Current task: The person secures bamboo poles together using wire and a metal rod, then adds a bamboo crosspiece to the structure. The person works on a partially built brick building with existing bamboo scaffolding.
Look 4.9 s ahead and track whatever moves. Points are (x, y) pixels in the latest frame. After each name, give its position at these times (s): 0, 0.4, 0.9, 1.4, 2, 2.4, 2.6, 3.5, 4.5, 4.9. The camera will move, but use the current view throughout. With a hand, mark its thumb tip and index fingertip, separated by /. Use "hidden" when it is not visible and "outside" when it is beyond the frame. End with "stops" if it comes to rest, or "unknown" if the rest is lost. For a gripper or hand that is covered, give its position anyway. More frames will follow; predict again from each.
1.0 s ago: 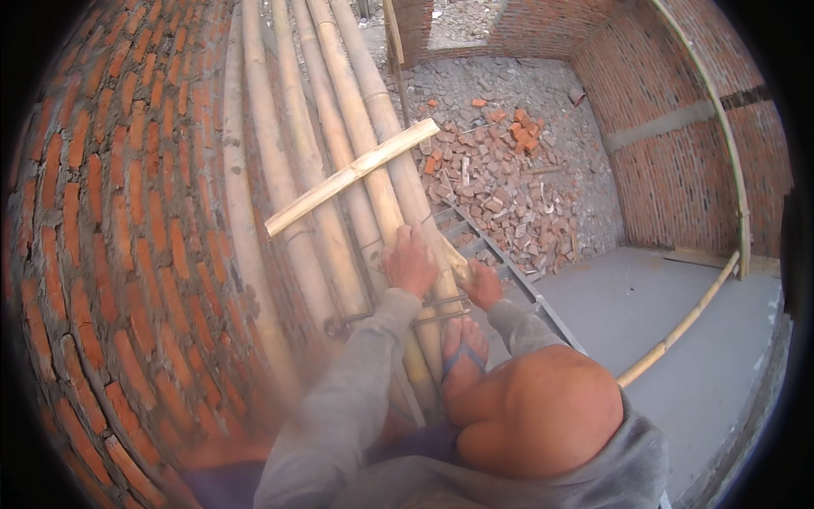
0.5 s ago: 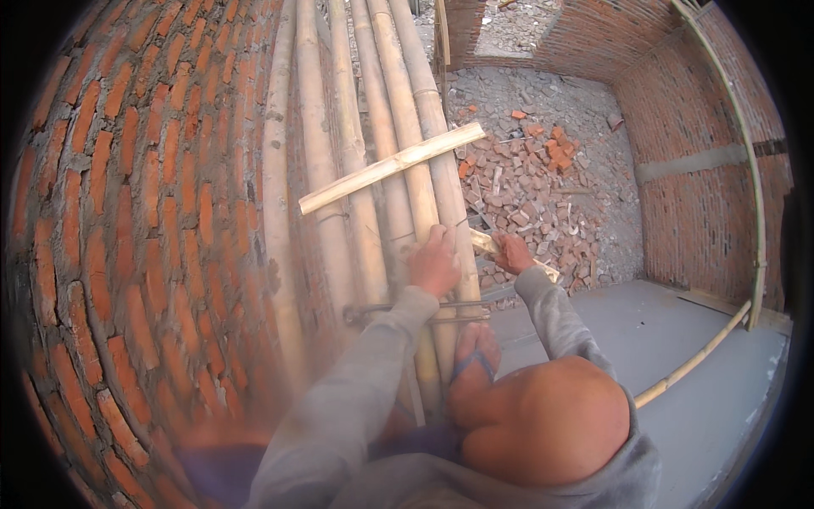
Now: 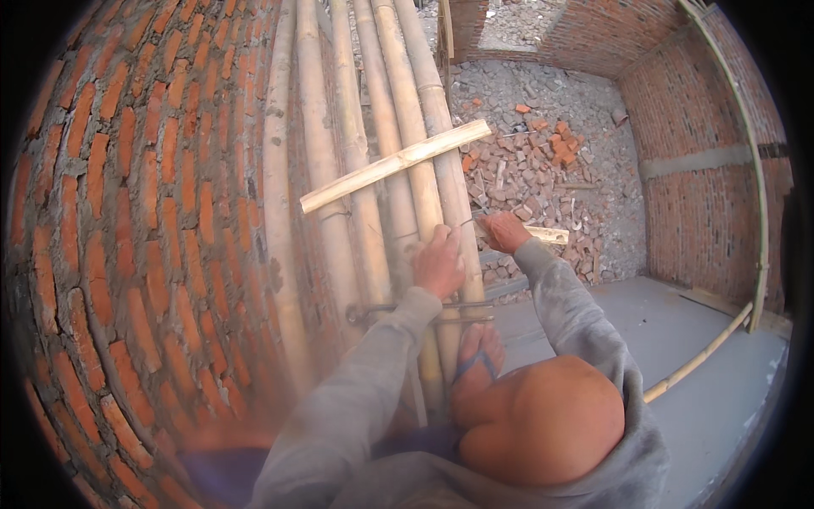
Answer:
short split bamboo slat: (524, 233) (500, 230) (487, 232) (490, 228) (492, 227) (491, 222) (492, 220) (496, 221) (500, 222) (500, 226)
long-handled metal pincers: (435, 313) (435, 313) (435, 313) (435, 313) (435, 313) (435, 313) (435, 313) (435, 313) (408, 315) (421, 322)
looped bundle of tie wire: hidden (446, 285) (446, 285) (446, 285) (446, 285) (446, 285) (446, 285) (452, 294) (435, 276) (435, 267)
left hand: (461, 258)/(458, 228) (323, 224)/(322, 220) (329, 240)/(341, 239) (331, 242)/(340, 241) (332, 246)/(342, 246) (333, 251)/(342, 250) (335, 252)/(344, 251) (337, 247)/(346, 245) (338, 242)/(346, 240) (338, 236)/(346, 234)
right hand: (488, 232)/(484, 223) (498, 238)/(506, 216) (483, 239)/(491, 225) (488, 233)/(496, 217) (510, 186)/(490, 205) (511, 179)/(495, 189) (504, 215)/(510, 211) (461, 322)/(459, 309) (467, 294)/(446, 278) (478, 309)/(457, 291)

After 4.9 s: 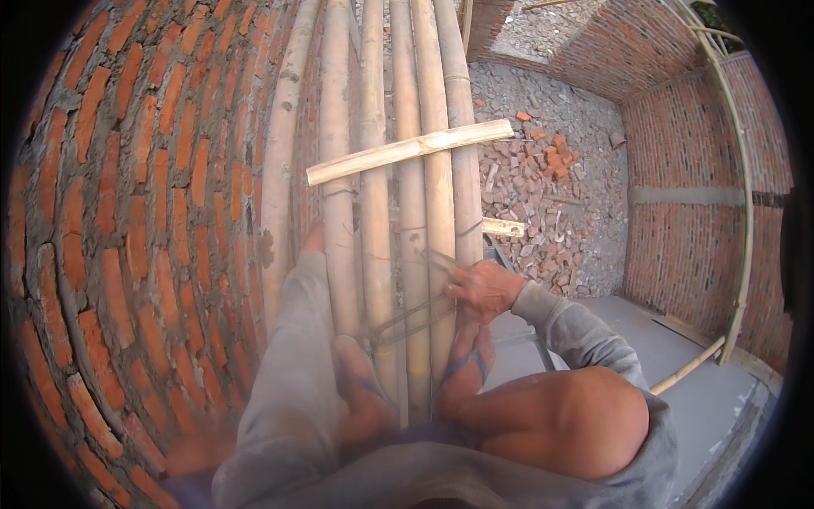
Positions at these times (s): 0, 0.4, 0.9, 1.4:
short split bamboo slat: (499, 228) (491, 224) (482, 222) (491, 226)
long-handled metal pincers: (420, 316) (525, 263) (515, 258) (523, 255)
left hand: (333, 216)/(340, 215) (331, 222)/(337, 220) (320, 230)/(324, 229) (320, 229)/(324, 219)
right hand: (474, 307)/(455, 287) (529, 316)/(529, 307) (507, 296)/(511, 296) (512, 307)/(523, 290)

